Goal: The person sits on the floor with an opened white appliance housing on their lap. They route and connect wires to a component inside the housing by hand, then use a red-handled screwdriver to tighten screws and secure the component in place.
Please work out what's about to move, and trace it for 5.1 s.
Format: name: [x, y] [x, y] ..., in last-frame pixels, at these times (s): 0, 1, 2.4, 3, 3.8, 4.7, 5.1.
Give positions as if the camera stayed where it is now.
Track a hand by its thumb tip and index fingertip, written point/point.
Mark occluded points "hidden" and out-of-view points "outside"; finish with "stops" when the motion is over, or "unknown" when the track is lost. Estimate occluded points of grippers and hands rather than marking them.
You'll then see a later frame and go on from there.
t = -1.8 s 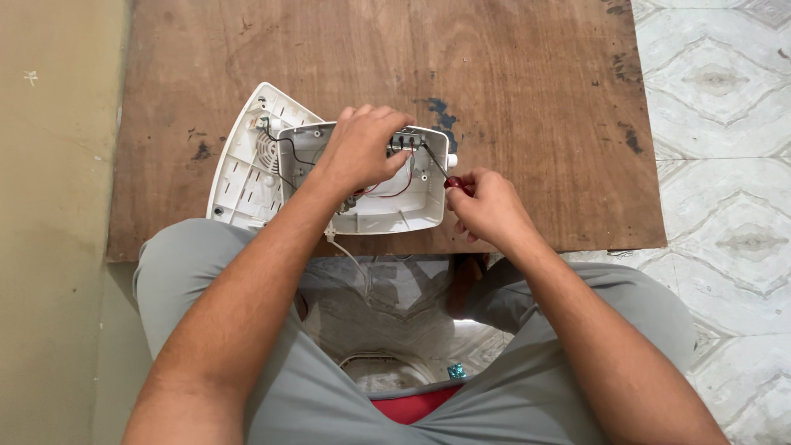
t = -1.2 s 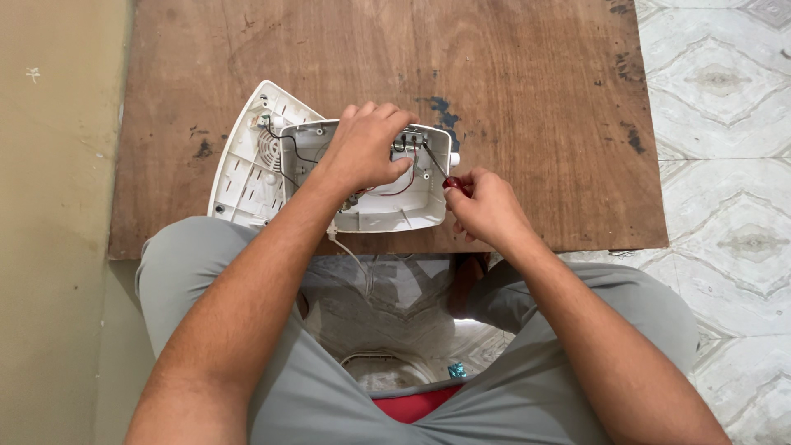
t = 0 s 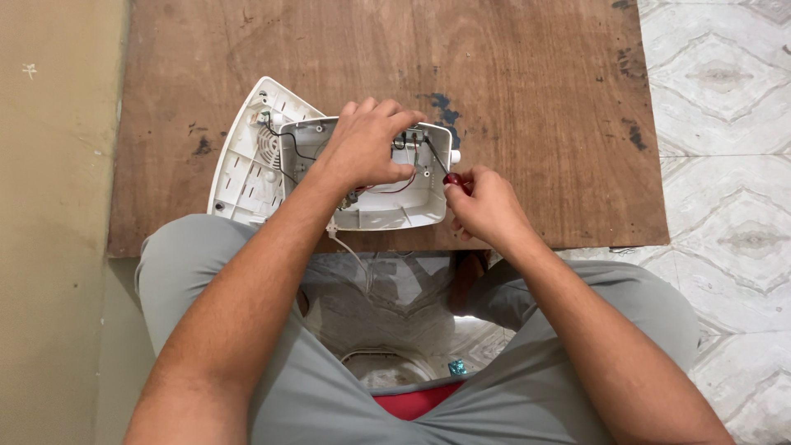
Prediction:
red-handled screwdriver: [451, 179] [446, 186] [437, 189] [437, 188] [435, 190] [428, 189] [429, 185]
right hand: [449, 187]/[455, 188] [442, 183]/[439, 193] [440, 183]/[432, 190] [432, 185]/[431, 195] [438, 189]/[427, 200] [439, 193]/[419, 198] [419, 193]/[422, 198]

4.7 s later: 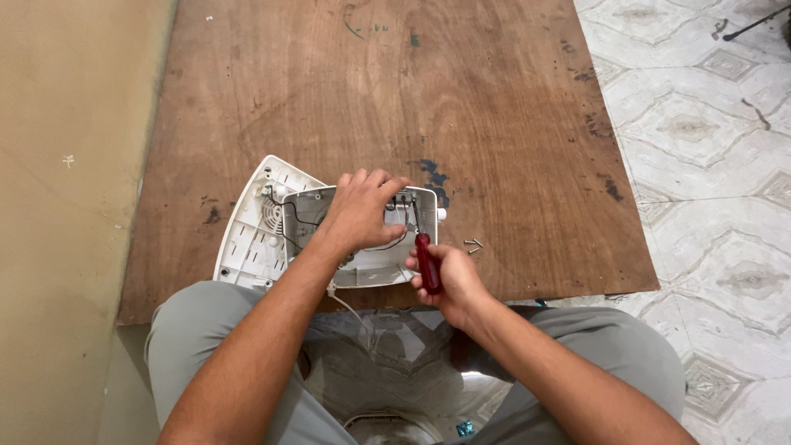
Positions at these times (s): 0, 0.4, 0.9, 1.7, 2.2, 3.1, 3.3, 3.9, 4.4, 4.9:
left hand: [400, 231]/[406, 183] [400, 232]/[404, 184] [399, 231]/[404, 183] [398, 229]/[402, 183] [399, 229]/[403, 184] [388, 222]/[406, 186] [387, 218]/[405, 184] [389, 215]/[405, 181] [387, 219]/[405, 186] [396, 225]/[406, 188]
right hand: [434, 248]/[415, 254] [415, 249]/[417, 253] [426, 241]/[422, 246] [418, 247]/[419, 247] [419, 248]/[429, 244] [429, 238]/[424, 243] [420, 248]/[424, 242] [416, 241]/[430, 243] [421, 237]/[432, 242] [428, 236]/[427, 242]

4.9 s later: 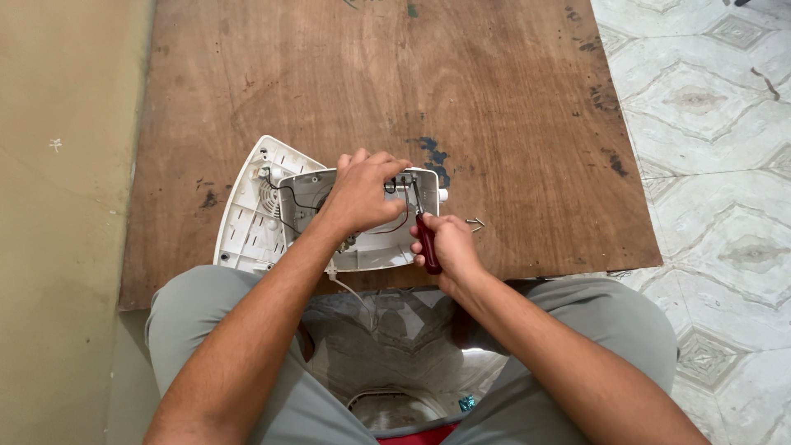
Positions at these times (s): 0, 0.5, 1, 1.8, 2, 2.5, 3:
left hand: [396, 205]/[405, 167] [400, 208]/[407, 164] [397, 205]/[406, 164] [385, 183]/[409, 167] [384, 184]/[409, 168] [392, 180]/[412, 168] [397, 177]/[412, 167]
right hand: [428, 216]/[427, 222] [426, 217]/[423, 225] [414, 236]/[427, 225] [427, 220]/[428, 221] [427, 218]/[428, 222] [429, 213]/[428, 217] [431, 211]/[428, 216]

